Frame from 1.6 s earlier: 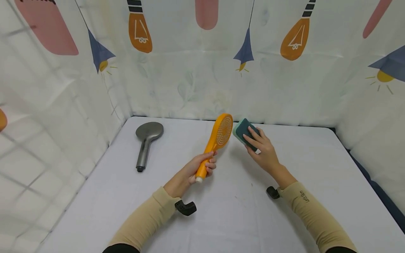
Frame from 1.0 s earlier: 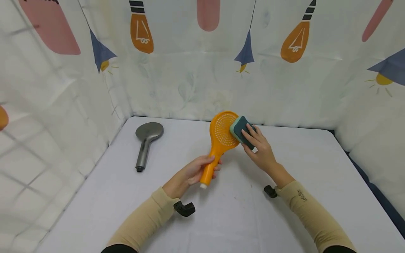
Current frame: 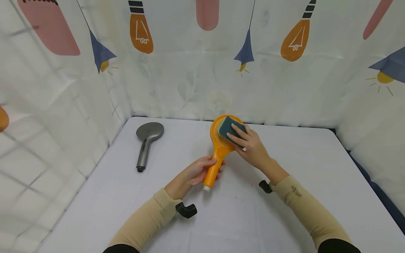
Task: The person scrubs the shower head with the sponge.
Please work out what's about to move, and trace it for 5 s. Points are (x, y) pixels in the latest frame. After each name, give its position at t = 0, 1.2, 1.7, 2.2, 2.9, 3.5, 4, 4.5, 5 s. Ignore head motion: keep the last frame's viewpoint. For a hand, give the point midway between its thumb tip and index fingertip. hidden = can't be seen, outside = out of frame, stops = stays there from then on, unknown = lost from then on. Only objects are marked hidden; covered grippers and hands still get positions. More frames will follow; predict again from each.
green sponge: (233, 132) (218, 135) (229, 124) (240, 120) (241, 122) (237, 130) (241, 134) (240, 134) (238, 131)
right hand: (225, 141) (211, 144) (220, 132) (227, 125) (229, 127) (226, 137) (233, 143) (232, 142) (230, 138)

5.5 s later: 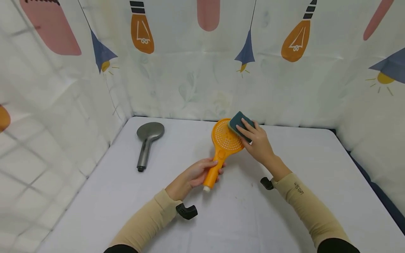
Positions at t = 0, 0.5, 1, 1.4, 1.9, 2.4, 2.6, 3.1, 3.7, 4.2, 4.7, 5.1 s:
orange shower head: (223, 149) (223, 149) (221, 149) (220, 149) (228, 152) (228, 152) (226, 150) (218, 144) (210, 140) (208, 139) (201, 139) (201, 138)
green sponge: (242, 127) (243, 129) (241, 136) (248, 133) (232, 128) (236, 125) (226, 141) (240, 139) (244, 136) (245, 139) (243, 141) (231, 146)
left hand: (216, 162) (216, 161) (214, 161) (213, 161) (221, 165) (221, 165) (219, 162) (212, 157) (203, 145) (205, 144) (204, 144) (198, 138)
right hand: (232, 135) (233, 137) (232, 144) (239, 140) (223, 134) (227, 132) (220, 149) (234, 148) (239, 144) (239, 146) (237, 149) (225, 155)

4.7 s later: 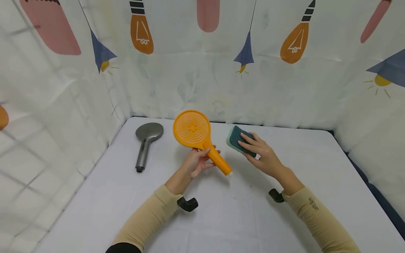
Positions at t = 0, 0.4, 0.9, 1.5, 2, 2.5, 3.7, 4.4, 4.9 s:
green sponge: (242, 141) (230, 147) (219, 150) (215, 151) (221, 151) (225, 155) (225, 153) (218, 153) (230, 168)
left hand: (203, 144) (197, 138) (195, 137) (196, 142) (197, 141) (195, 142) (198, 142) stops
right hand: (236, 150) (224, 156) (213, 161) (209, 163) (215, 162) (218, 166) (218, 165) (213, 167) (225, 179)

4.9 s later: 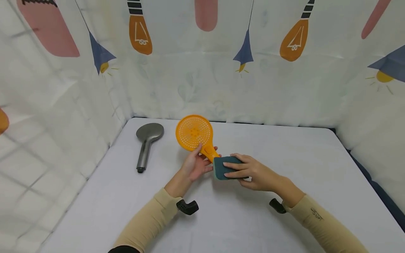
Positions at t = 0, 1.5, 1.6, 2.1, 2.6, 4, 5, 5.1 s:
green sponge: (230, 168) (231, 167) (232, 165) (231, 165) (229, 166) (227, 163) (221, 182) (222, 173)
left hand: (199, 144) (200, 142) (200, 142) (199, 144) (192, 136) (204, 143) stops
right hand: (225, 179) (229, 180) (230, 179) (228, 178) (226, 179) (223, 178) (221, 192) (221, 185)

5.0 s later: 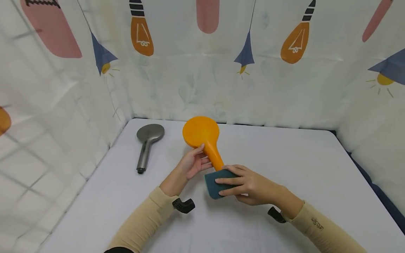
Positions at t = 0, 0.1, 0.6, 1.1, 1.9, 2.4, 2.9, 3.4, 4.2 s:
orange shower head: (207, 143) (209, 144) (210, 146) (210, 147) (211, 149) (205, 146) (210, 148) (203, 145) (189, 143)
green sponge: (221, 183) (223, 174) (224, 180) (223, 179) (225, 161) (228, 177) (222, 176) (238, 155) (274, 139)
left hand: (201, 145) (203, 147) (202, 149) (203, 151) (205, 151) (197, 147) (203, 151) (195, 145) (178, 141)
right hand: (221, 193) (222, 187) (221, 191) (221, 190) (221, 176) (226, 190) (220, 187) (232, 165) (266, 143)

